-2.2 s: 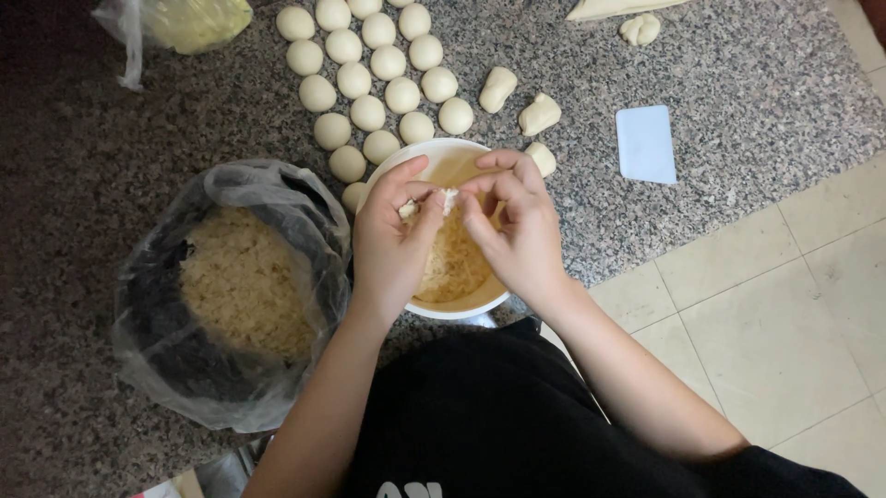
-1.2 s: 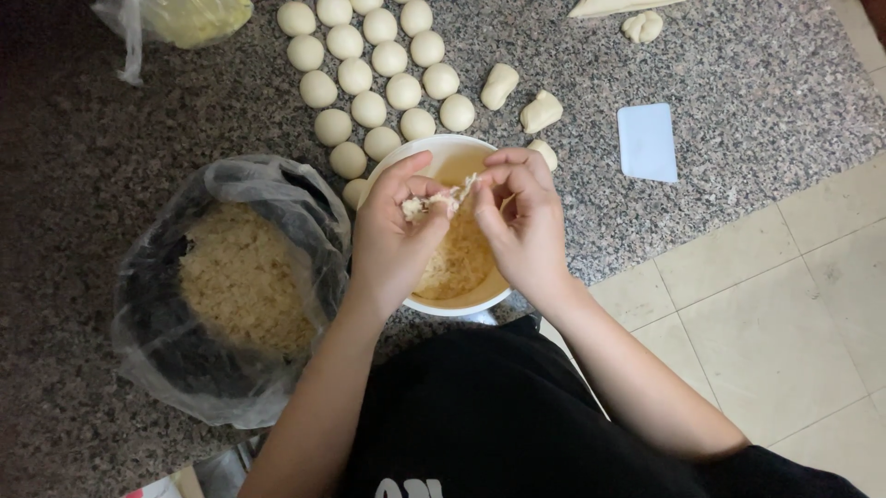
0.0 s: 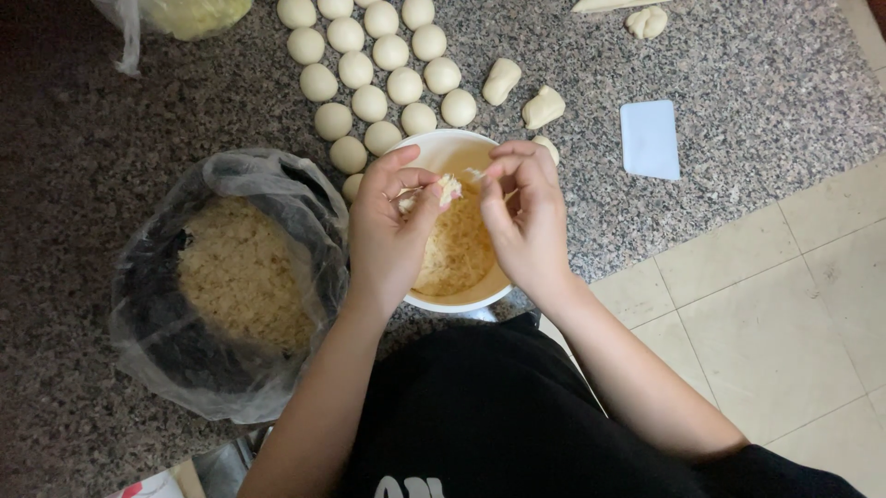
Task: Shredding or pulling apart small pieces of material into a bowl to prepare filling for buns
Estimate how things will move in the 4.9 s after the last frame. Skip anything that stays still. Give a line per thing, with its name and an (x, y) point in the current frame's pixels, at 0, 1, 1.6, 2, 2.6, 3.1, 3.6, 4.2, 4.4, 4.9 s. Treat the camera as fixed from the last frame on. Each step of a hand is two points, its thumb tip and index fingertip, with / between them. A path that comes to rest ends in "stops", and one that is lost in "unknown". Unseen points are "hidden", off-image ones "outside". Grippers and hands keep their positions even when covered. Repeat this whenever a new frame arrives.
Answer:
left hand: (434, 190)/(415, 149) (456, 193)/(455, 182) (448, 194)/(450, 188) (453, 199)/(452, 194) (447, 197)/(444, 196) (421, 177)/(447, 163) (442, 204)/(447, 161) (441, 200)/(438, 158) (433, 198)/(441, 165) (452, 197)/(450, 193)
right hand: (488, 177)/(488, 178) (472, 181)/(474, 184) (472, 190)/(472, 189) (470, 189)/(469, 188) (478, 185)/(473, 184) (473, 182)/(479, 176) (463, 198)/(463, 195) (472, 193)/(472, 191) (473, 188)/(471, 187) (467, 189)/(464, 191)

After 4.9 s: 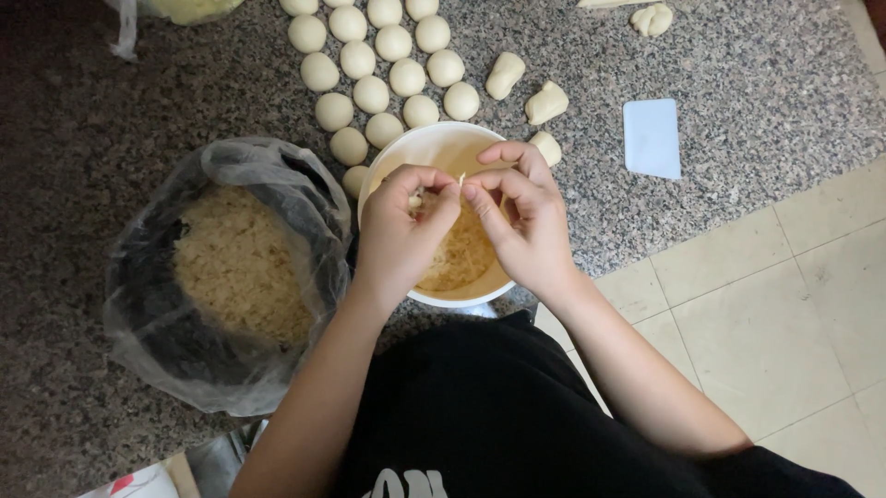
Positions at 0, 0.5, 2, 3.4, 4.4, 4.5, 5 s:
left hand: (455, 192)/(453, 188) (456, 193)/(454, 191) (423, 171)/(431, 146) (446, 182)/(449, 162) (446, 194)/(448, 191) (446, 193)/(447, 190) (458, 191)/(457, 184)
right hand: (471, 184)/(468, 186) (471, 186)/(468, 188) (455, 198)/(459, 192) (474, 182)/(474, 173) (488, 172)/(486, 171) (490, 171)/(488, 171) (472, 185)/(473, 183)

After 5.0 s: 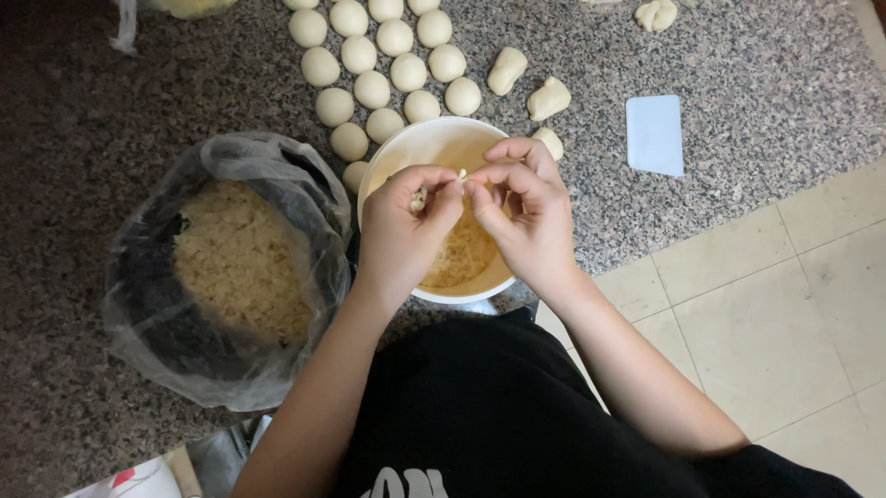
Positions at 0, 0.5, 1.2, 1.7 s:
left hand: (458, 189)/(457, 181) (448, 183)/(452, 174) (458, 187)/(458, 179) (440, 178)/(447, 174)
right hand: (472, 182)/(473, 180) (495, 174)/(492, 173) (476, 179)/(478, 181) (509, 161)/(504, 165)

